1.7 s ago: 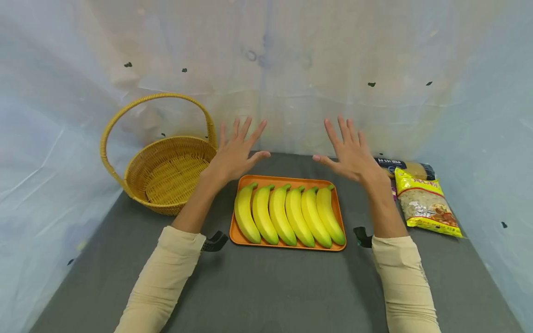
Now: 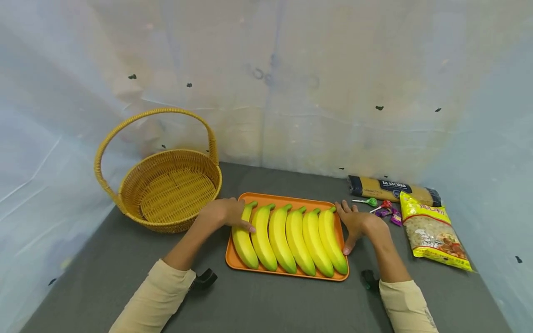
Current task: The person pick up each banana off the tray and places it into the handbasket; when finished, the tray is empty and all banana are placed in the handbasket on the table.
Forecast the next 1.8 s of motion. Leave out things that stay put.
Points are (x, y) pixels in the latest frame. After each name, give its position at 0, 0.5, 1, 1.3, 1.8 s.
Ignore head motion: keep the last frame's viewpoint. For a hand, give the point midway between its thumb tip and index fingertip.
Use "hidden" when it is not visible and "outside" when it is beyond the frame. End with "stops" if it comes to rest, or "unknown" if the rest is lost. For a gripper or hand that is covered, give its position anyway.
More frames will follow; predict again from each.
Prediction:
yellow banana: (242, 239) (242, 237) (248, 226) (248, 202) (199, 152)
left hand: (247, 217) (245, 211) (252, 204) (250, 184) (197, 151)

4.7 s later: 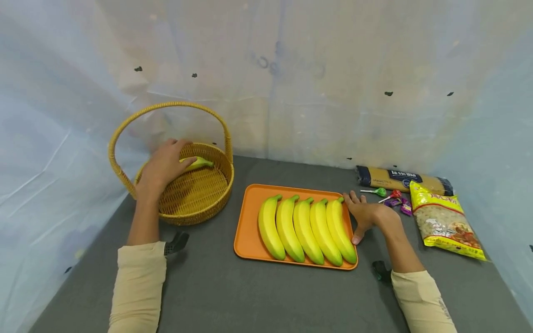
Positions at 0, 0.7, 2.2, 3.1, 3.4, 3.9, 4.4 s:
yellow banana: (268, 228) (268, 228) (223, 168) (192, 175) (193, 174) (193, 174) (177, 183)
left hand: (189, 152) (272, 190) (227, 156) (186, 171) (185, 171) (186, 171) (220, 162)

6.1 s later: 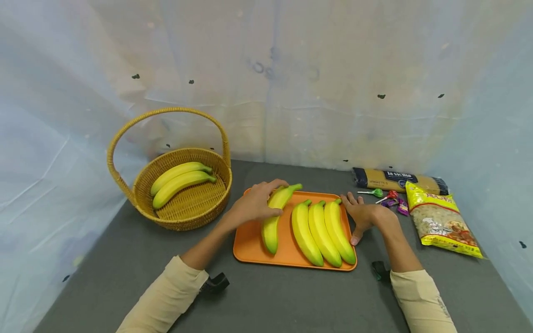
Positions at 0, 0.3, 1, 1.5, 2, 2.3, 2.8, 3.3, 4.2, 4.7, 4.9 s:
yellow banana: (273, 212) (259, 195) (194, 175) (189, 189) stops
yellow banana: (302, 234) (302, 234) (302, 234) (302, 234) (302, 234) (302, 234) (302, 234) (302, 233) (254, 188) (211, 168) (192, 162)
left hand: (282, 199) (270, 182) (204, 168) (194, 186) (192, 187) (203, 179) (262, 187) (301, 232) (259, 180) (219, 169) (196, 162)

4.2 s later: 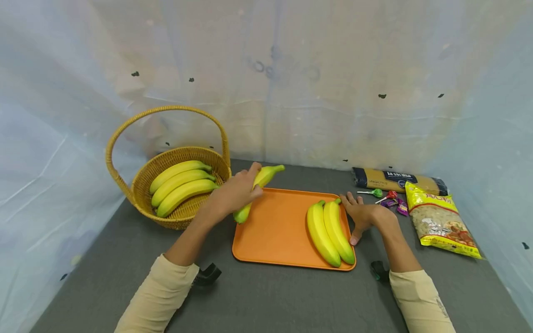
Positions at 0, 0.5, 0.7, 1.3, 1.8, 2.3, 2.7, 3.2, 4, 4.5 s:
yellow banana: (253, 188) (210, 168) (191, 162) (178, 162) (176, 160) (173, 160) (168, 161) stops
yellow banana: (318, 235) (318, 235) (318, 235) (318, 235) (318, 235) (318, 235) (318, 235) (318, 235) (258, 190) (188, 166)
left hand: (258, 180) (218, 168) (195, 161) (170, 159) (163, 159) (201, 157) (264, 188) (314, 230) (265, 186) (191, 161)

